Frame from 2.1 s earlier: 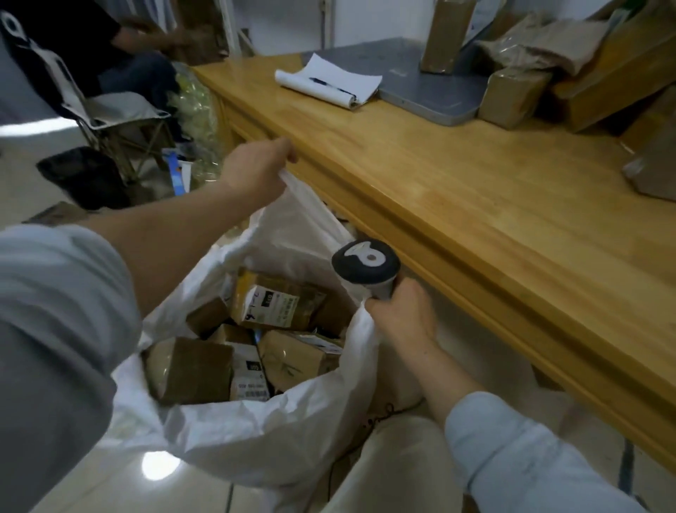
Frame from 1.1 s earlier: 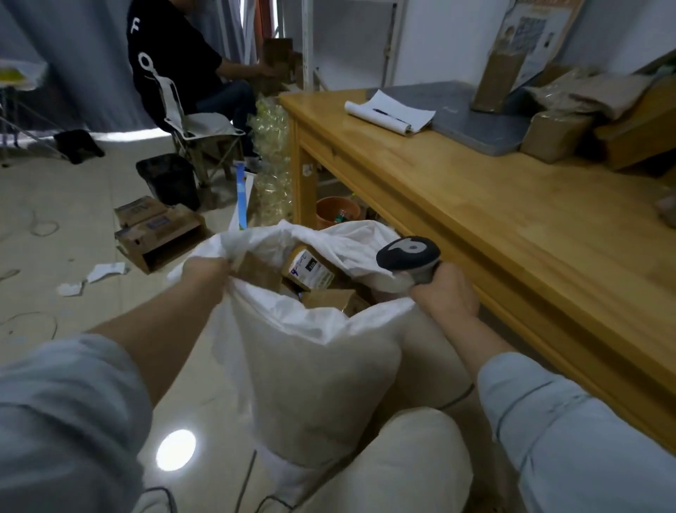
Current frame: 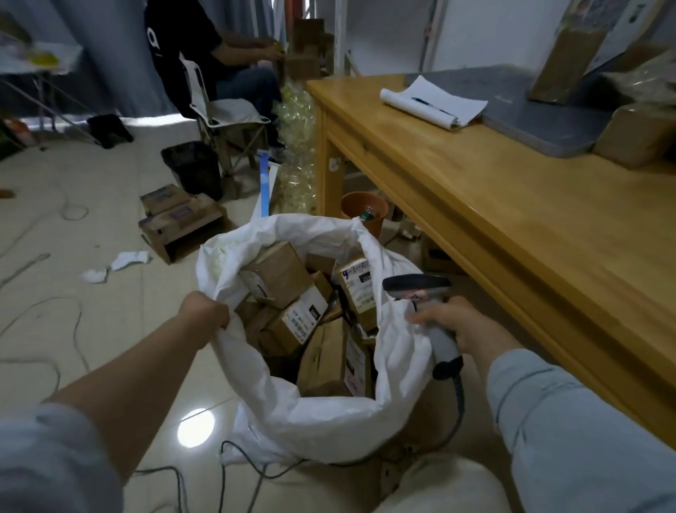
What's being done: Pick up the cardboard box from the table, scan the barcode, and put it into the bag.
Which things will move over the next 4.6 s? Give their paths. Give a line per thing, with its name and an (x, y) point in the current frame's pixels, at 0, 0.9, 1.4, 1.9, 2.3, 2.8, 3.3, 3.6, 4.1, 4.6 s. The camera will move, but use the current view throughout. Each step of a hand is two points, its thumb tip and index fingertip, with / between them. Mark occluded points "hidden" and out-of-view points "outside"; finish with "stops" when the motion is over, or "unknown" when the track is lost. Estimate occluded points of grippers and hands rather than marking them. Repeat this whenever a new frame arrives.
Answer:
white woven sack: (312, 344) (323, 369) (336, 380) (324, 392) (326, 370) (323, 387) (323, 392) (327, 392) (312, 355) (320, 361)
gray handheld barcode scanner: (428, 312) (470, 340) (521, 399) (547, 439) (517, 420) (529, 403) (561, 418) (565, 418) (393, 351) (428, 332)
left hand: (222, 322)/(214, 313) (243, 306)/(219, 287) (433, 379)/(401, 362) (383, 418)/(388, 332) (317, 379)/(339, 311) (309, 401)/(334, 334) (341, 395)/(348, 329) (320, 393)/(341, 357) (251, 385)/(242, 356) (251, 290)/(241, 290)
right hand: (402, 322)/(422, 312) (429, 341)/(446, 323) (475, 393)/(488, 388) (500, 404)/(502, 425) (473, 391)/(476, 413) (481, 375)/(480, 387) (509, 384)/(504, 401) (512, 395)/(513, 400) (363, 354)/(387, 342) (408, 346)/(399, 334)

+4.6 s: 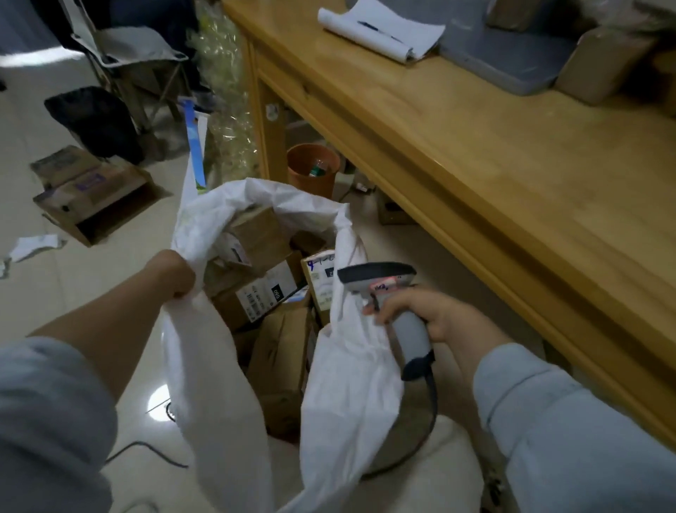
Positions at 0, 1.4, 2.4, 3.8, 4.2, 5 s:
white woven sack: (280, 354) (277, 340) (269, 337) (261, 302) (261, 305) (332, 276)
gray handheld barcode scanner: (396, 309) (356, 275) (417, 300) (494, 466) (462, 430) outside
left hand: (186, 281)/(173, 282) (149, 281)/(148, 283) (115, 286)/(121, 256) (347, 404)/(322, 397) outside unknown
right hand: (376, 327)/(366, 315) (335, 272)/(357, 249) (391, 299)/(404, 295) (443, 449)/(433, 470) (428, 403)/(430, 432) outside

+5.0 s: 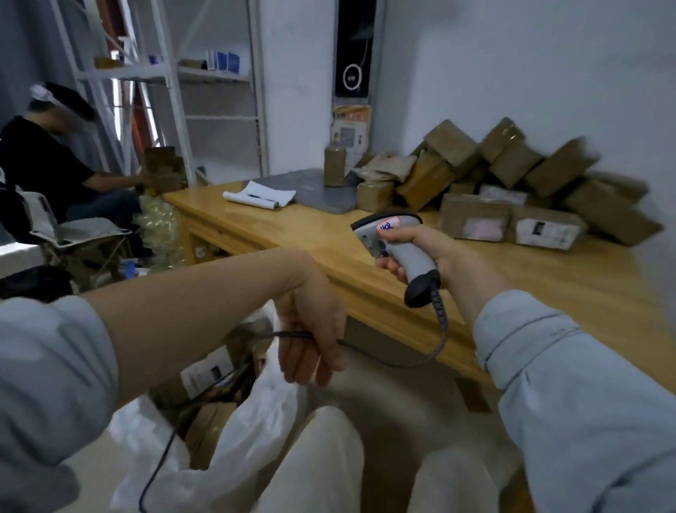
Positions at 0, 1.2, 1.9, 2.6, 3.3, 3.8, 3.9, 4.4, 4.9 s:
gray handheld barcode scanner: (401, 249) (562, 223) (545, 228) (501, 205) (425, 190) (409, 186) (404, 186) (340, 232) (378, 234)
cardboard box with pink tape: (474, 218) (479, 220) (484, 235) (429, 194) (351, 175) (336, 173) (333, 174) (223, 266) (230, 331)
right hand: (369, 238)/(371, 259) (543, 216)/(544, 218) (522, 226)/(524, 229) (479, 205)/(486, 206) (401, 192)/(411, 192) (383, 187)/(394, 187) (380, 185)/(389, 186) (319, 233)/(325, 232) (351, 236)/(356, 235)

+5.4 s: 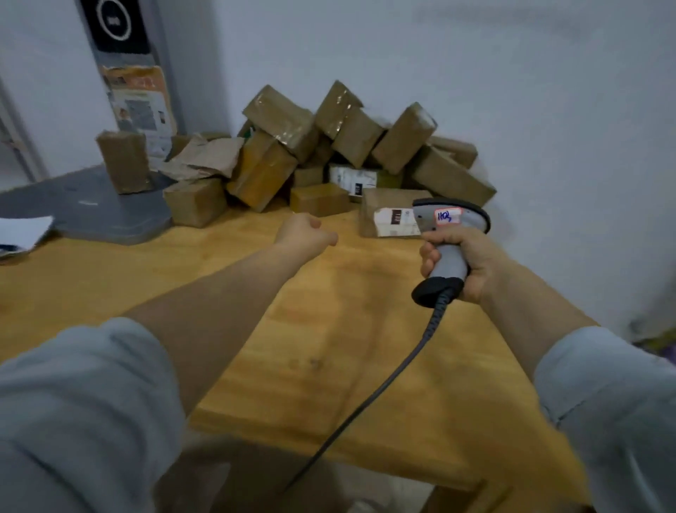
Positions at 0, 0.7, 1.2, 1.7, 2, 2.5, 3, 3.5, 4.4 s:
gray handheld barcode scanner: (449, 243) (461, 228) (468, 243) (455, 233) (454, 239) (386, 236) (269, 215) (217, 207) outside
cardboard box with label 122: (394, 214) (397, 214) (400, 212) (393, 217) (375, 228) (281, 192) (165, 192) (119, 192) outside
left hand: (332, 234)/(312, 220) (401, 218)/(386, 186) (386, 233)/(382, 207) (398, 225)/(379, 196) (381, 233)/(355, 200) (292, 212)/(267, 203) (181, 213)/(156, 200) (134, 214)/(113, 200) outside
right hand: (411, 241)/(418, 242) (434, 225)/(440, 226) (435, 240)/(442, 240) (430, 230)/(436, 230) (437, 224)/(437, 232) (346, 239)/(358, 240) (211, 222)/(230, 223) (156, 221)/(175, 221) outside

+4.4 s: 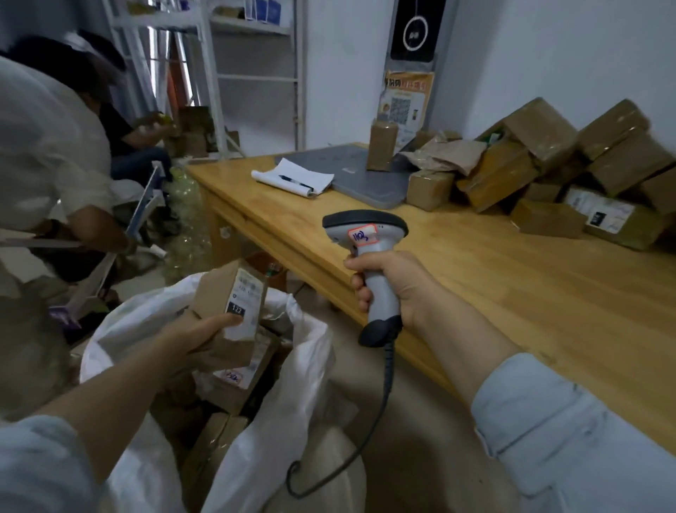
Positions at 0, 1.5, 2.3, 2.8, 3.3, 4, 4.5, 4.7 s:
gray handheld barcode scanner: (373, 268) (548, 220) (523, 210) (563, 260) (533, 276) (538, 265) (519, 251) (516, 249)
cardboard box with label 122: (225, 315) hidden hidden hidden hidden (303, 364) stops
small cardboard box with label 070: (429, 189) (429, 189) (430, 193) (459, 244) (460, 269) (435, 213) (418, 216) (416, 216)
left hand: (247, 311)/(220, 313) (403, 218)/(395, 217) (439, 193)/(411, 174) (494, 239)/(465, 200) (463, 254)/(454, 243) (454, 182)/(422, 182) (448, 173)/(421, 174) (447, 174)/(417, 176)
right hand: (341, 267)/(348, 265) (511, 209)/(515, 214) (501, 202)/(503, 204) (532, 250)/(536, 251) (505, 264)/(506, 269) (505, 263)/(513, 272) (493, 270)/(506, 266) (490, 270)/(504, 261)

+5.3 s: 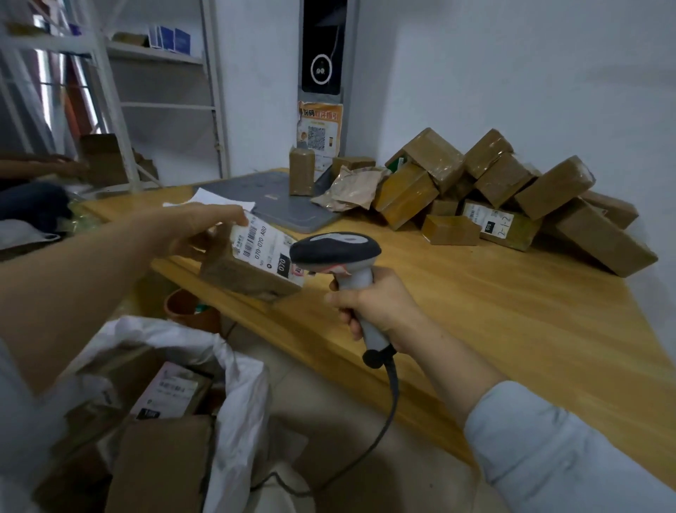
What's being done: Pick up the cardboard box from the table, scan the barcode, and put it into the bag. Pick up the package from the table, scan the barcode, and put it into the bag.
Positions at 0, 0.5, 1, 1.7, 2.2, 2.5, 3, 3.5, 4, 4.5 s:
gray handheld barcode scanner: (351, 280) (242, 343) (302, 298) (430, 211) (428, 223) (423, 226) (428, 231) (477, 279) (487, 308) (480, 302)
small cardboard box with label 070: (254, 257) (146, 354) (162, 396) hidden hidden hidden hidden hidden hidden hidden
beige plastic mailer package: (350, 189) (350, 189) (350, 189) (350, 189) (350, 189) (350, 189) (362, 186) (386, 255) (390, 292) (395, 321)
left hand: (254, 220)/(243, 229) (146, 353)/(133, 348) (184, 315)/(181, 307) (357, 220)/(362, 209) (366, 215)/(360, 210) (371, 225)/(376, 212) (375, 197)/(363, 197) (355, 208)/(353, 200) (426, 333)/(397, 276) (362, 287)/(366, 288)
right hand: (330, 296)/(337, 293) (224, 360)/(229, 361) (270, 304)/(277, 306) (415, 204)/(417, 208) (413, 214)/(415, 216) (407, 219)/(411, 221) (411, 222)/(413, 226) (449, 267)/(447, 270) (457, 298)/(454, 300) (452, 296)/(449, 300)

